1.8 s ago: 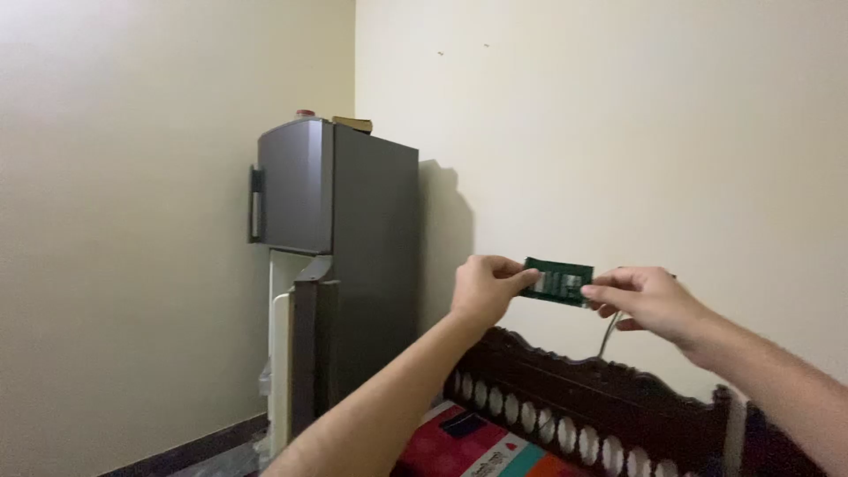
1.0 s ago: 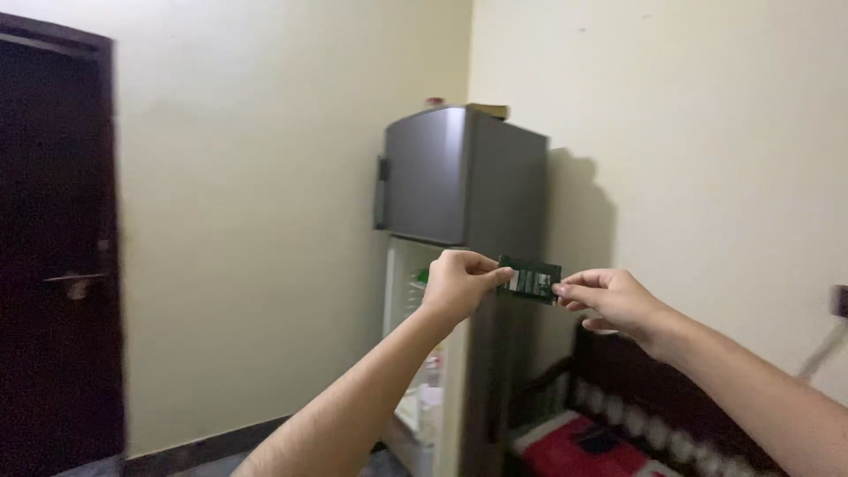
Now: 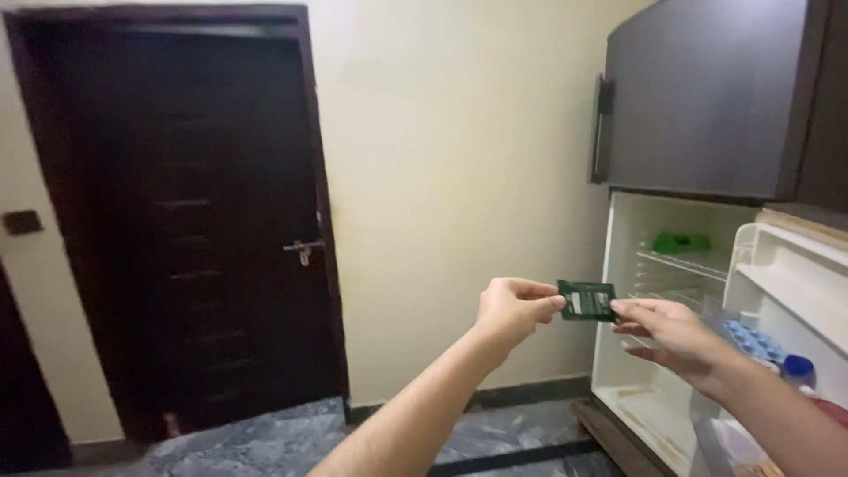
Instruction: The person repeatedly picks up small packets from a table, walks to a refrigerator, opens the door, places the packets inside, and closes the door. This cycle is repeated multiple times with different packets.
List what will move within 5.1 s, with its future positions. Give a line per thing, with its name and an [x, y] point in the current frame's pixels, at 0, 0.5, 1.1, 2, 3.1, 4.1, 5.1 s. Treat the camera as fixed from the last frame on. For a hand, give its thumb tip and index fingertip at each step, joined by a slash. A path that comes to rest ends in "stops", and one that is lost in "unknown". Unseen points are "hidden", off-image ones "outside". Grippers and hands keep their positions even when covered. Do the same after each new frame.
dark green sachet: [586, 301] [505, 260] [607, 277] [800, 381] [782, 380] [775, 377] hidden
left hand: [560, 303]/[554, 295] [477, 256]/[479, 258] [582, 272]/[589, 253] [764, 368]/[790, 361] [758, 362]/[773, 362] [756, 363]/[768, 371] outside
right hand: [620, 306]/[607, 311] [529, 266]/[526, 273] [634, 294]/[632, 301] [825, 402]/[837, 414] [804, 398]/[818, 406] [797, 385]/[812, 398] unknown

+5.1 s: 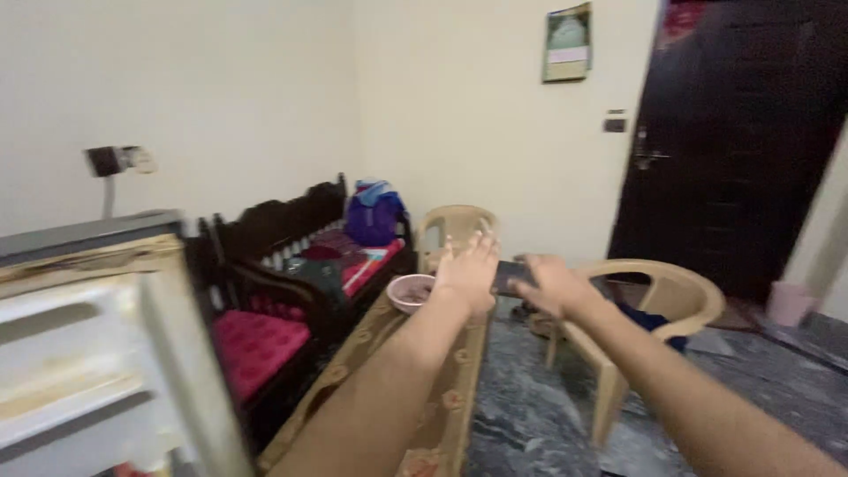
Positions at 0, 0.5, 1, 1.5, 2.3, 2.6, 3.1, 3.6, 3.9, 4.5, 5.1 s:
left hand: [486, 295]/[494, 242] [577, 279]/[585, 231] [655, 264]/[667, 224] [656, 219]/[661, 192] [503, 218]/[498, 201] [462, 240]/[450, 229] [455, 284]/[433, 283] [442, 317]/[425, 320] [442, 326]/[423, 327] [436, 326]/[418, 328] [423, 309]/[413, 313]
right hand: [513, 284]/[520, 259] [602, 258]/[614, 225] [666, 263]/[671, 231] [677, 215]/[694, 195] [520, 216]/[516, 203] [480, 235]/[472, 225] [450, 276]/[442, 279] [445, 311]/[427, 306] [436, 320]/[417, 317] [430, 323]/[415, 320] [415, 308]/[412, 311]

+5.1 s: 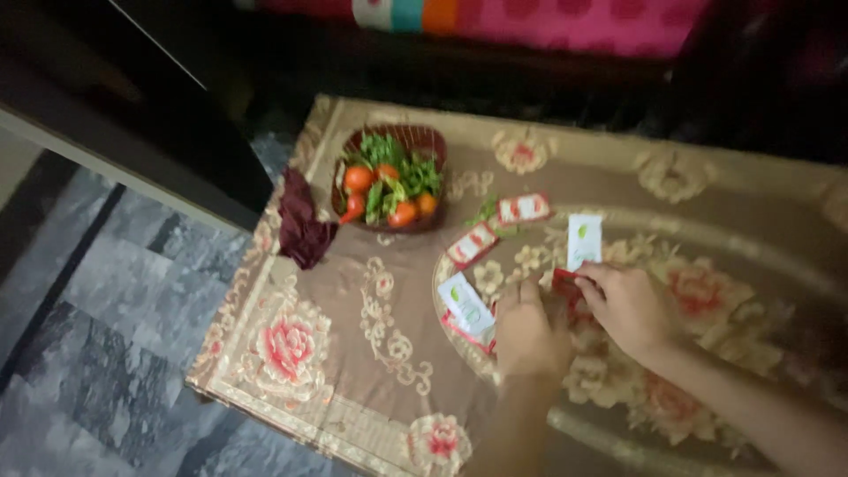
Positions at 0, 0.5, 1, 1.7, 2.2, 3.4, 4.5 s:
red sachet with green logo: [567, 284] outside hidden hidden hidden outside outside
left hand: [560, 310]/[538, 281] outside unknown

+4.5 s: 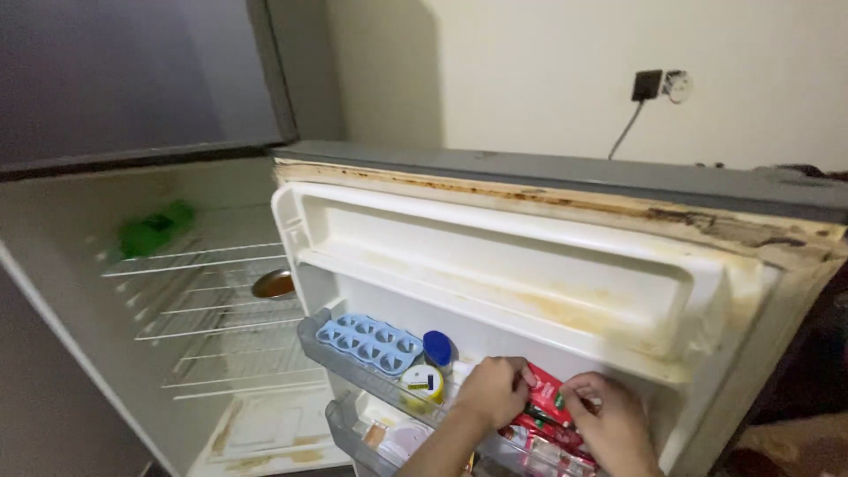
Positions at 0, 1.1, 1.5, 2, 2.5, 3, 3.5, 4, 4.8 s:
left hand: [523, 384]/[526, 383] [513, 390]/[514, 385] [512, 392]/[512, 388] [508, 390]/[512, 387] [511, 375]/[503, 377] [569, 455]/[555, 449] outside outside outside
right hand: [568, 394]/[571, 386] [549, 416]/[558, 406] [550, 417]/[559, 407] [546, 418]/[555, 409] [560, 393]/[572, 395] [567, 420]/[578, 419] outside unknown

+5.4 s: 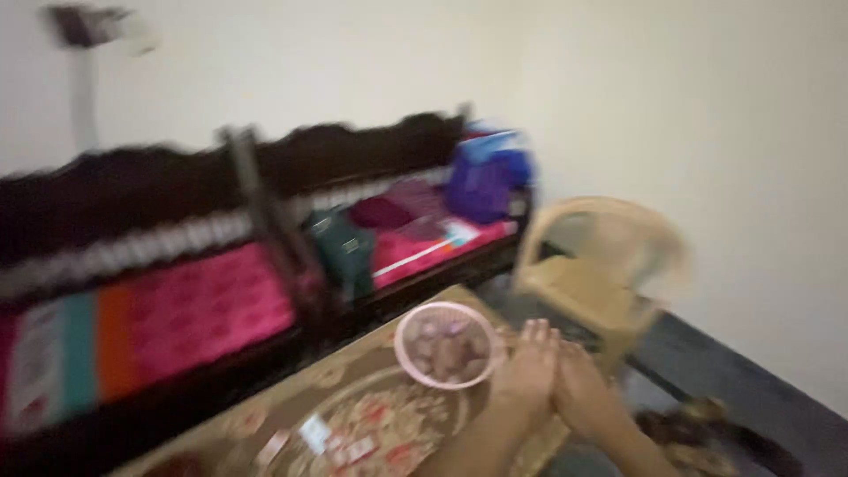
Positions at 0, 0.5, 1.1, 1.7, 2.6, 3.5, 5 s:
white ketchup sachet with red border: [358, 449] [358, 449] [358, 449] [380, 390] [301, 309] hidden hidden
left hand: [545, 368]/[553, 322] [460, 350]/[440, 318] [401, 413]/[367, 404] [391, 394]/[362, 403] [299, 300]/[289, 310] unknown
right hand: [551, 380]/[542, 342] [459, 343]/[451, 323] [405, 381]/[391, 363] [392, 383]/[372, 374] [308, 302]/[295, 305] unknown

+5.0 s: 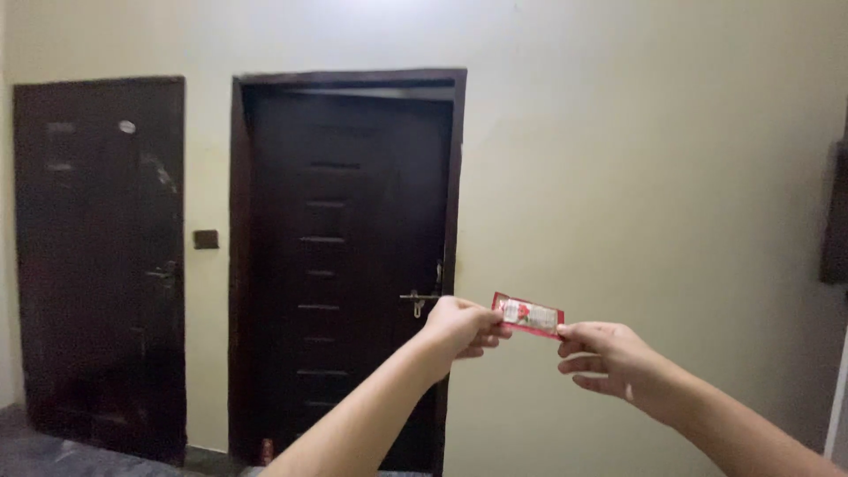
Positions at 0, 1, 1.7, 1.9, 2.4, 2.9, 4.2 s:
white ketchup sachet with red border: [527, 315] [566, 298] [640, 299] [671, 313] outside outside outside
left hand: [498, 315]/[504, 325] [538, 292]/[542, 301] [615, 289]/[628, 291] [647, 309]/[668, 317] [816, 422]/outside outside outside
right hand: [564, 328]/[563, 341] [589, 299]/[588, 310] [657, 306]/[656, 313] [689, 326]/[683, 336] outside outside outside

